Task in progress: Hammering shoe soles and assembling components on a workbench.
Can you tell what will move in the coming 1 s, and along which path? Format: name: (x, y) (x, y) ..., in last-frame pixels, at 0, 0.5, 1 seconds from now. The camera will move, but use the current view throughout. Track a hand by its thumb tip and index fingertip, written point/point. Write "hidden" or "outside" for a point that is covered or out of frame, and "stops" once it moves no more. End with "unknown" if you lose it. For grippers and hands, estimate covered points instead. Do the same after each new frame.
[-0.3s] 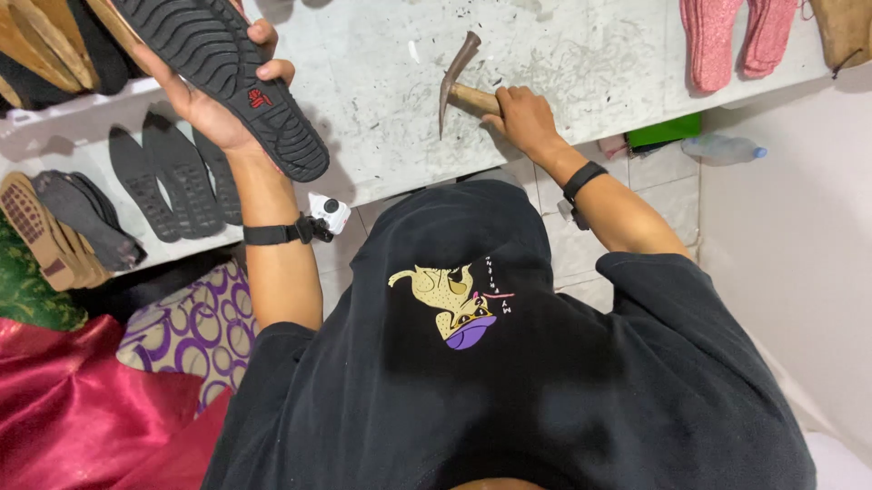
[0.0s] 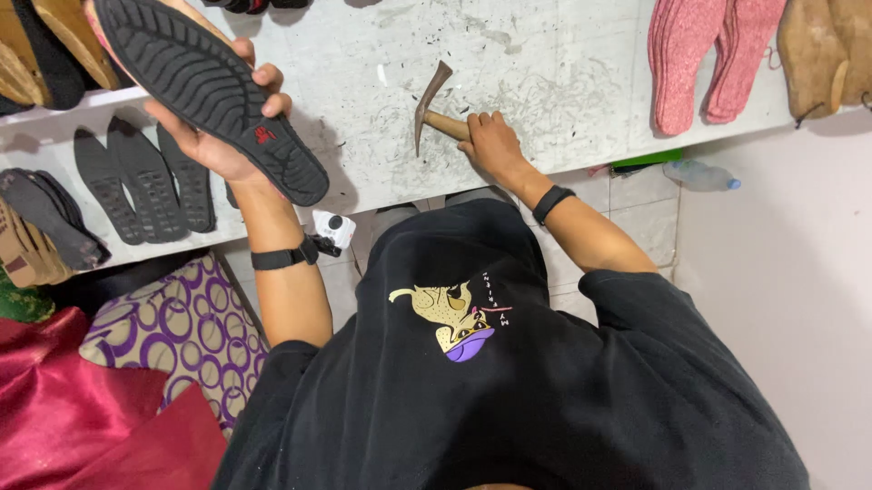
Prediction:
shoe with black ribbed sole: (211, 95) (280, 90) (290, 99)
hammer with wooden handle: (444, 124) (445, 107) (368, 124)
left hand: (152, 110)/(204, 49) (249, 89)/(276, 39) (251, 71)/(275, 32)
right hand: (458, 148)/(470, 128) (459, 141)/(462, 104) (362, 194)/(350, 179)

